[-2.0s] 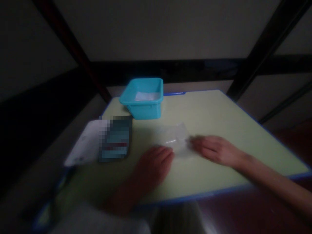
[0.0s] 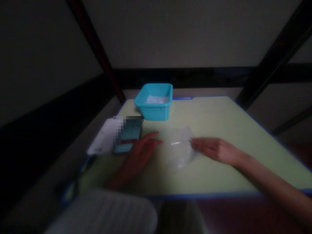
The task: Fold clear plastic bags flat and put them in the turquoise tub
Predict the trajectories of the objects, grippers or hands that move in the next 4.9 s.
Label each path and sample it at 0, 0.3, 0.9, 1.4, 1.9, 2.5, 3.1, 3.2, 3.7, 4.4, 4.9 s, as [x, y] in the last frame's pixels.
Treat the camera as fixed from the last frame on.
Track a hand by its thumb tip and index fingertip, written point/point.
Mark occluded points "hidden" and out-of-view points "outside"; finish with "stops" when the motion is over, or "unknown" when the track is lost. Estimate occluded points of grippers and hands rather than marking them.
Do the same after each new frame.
clear plastic bag: [177, 146] [176, 146] [174, 135] [175, 135] [174, 135] [174, 135] [170, 136] [171, 136] [168, 135] [176, 135] [173, 135]
left hand: [156, 143]/[157, 134] [160, 144]/[161, 136] [158, 143]/[154, 129] [158, 142]/[153, 129] [159, 141]/[152, 129] [159, 137]/[154, 126] [156, 138]/[151, 125] [155, 138]/[149, 123] [195, 141]/[184, 127] [182, 143]/[173, 129] [177, 144]/[168, 129]
right hand: [203, 151]/[193, 148] [202, 151]/[192, 149] [188, 130]/[191, 132] [189, 130]/[188, 122] [189, 130]/[187, 126] [188, 127]/[186, 124] [180, 139]/[180, 126] [180, 139]/[180, 126] [183, 141]/[178, 128] [182, 138]/[180, 127] [182, 138]/[181, 126]

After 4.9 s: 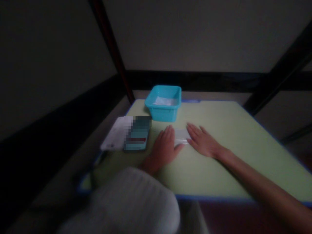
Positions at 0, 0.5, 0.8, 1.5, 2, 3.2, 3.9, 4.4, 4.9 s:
clear plastic bag: [179, 136] [181, 136] [182, 136] [187, 140] [188, 141] [184, 140] [188, 142] [188, 139] [188, 138]
left hand: [182, 145]/[175, 130] [180, 146]/[175, 128] [182, 161]/[184, 143] [179, 160]/[183, 153] [179, 149]/[182, 142] [184, 155]/[180, 133] [182, 153]/[185, 138] [192, 178]/[201, 155] [194, 183]/[200, 155]
right hand: [188, 140]/[187, 128] [197, 129]/[190, 125] [201, 128]/[197, 130] [204, 156]/[196, 156] [198, 144]/[192, 143] [188, 153]/[186, 132] [200, 153]/[193, 143] [209, 164]/[200, 158] [208, 166]/[199, 157]

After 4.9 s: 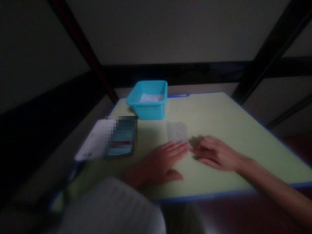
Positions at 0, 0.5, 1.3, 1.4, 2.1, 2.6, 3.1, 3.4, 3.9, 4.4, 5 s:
left hand: [186, 183]/[191, 151] [176, 147]/[175, 129] [177, 157]/[170, 124] [177, 153]/[171, 124] [177, 153]/[171, 130] [176, 153]/[171, 129] [174, 154]/[170, 126] [175, 154]/[168, 124] [177, 158]/[173, 132] [178, 159]/[174, 128] [174, 180]/[181, 149]
right hand: [200, 163]/[191, 154] [201, 162]/[191, 155] [204, 160]/[193, 151] [204, 155]/[194, 147] [180, 155]/[174, 127] [179, 155]/[174, 128] unknown

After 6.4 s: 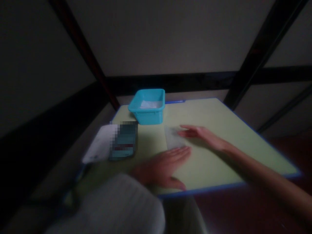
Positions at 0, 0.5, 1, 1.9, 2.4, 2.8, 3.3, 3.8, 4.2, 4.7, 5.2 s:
left hand: [186, 194]/[192, 155] [188, 194]/[192, 158] [189, 198]/[194, 157] [188, 196]/[193, 159] [189, 196]/[193, 164] [188, 197]/[192, 158] stops
right hand: [196, 129]/[180, 127] [172, 150]/[157, 145] [167, 129]/[157, 130] [176, 142]/[163, 135] [181, 165]/[165, 151] [179, 156]/[165, 144] [177, 144]/[166, 135] [174, 135]/[167, 128] [176, 142]/[166, 132] [173, 140]/[164, 131] [174, 134]/[166, 125]

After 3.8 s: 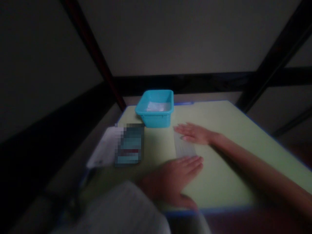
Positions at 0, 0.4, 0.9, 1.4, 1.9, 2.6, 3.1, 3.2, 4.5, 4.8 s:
right hand: [183, 139]/[174, 131] [185, 148]/[174, 137] [182, 145]/[172, 135] [183, 140]/[174, 129] [185, 148]/[175, 136] [199, 150]/[192, 139] [196, 150]/[190, 138] [196, 150]/[190, 138] [196, 147]/[189, 138] [196, 147]/[190, 138]

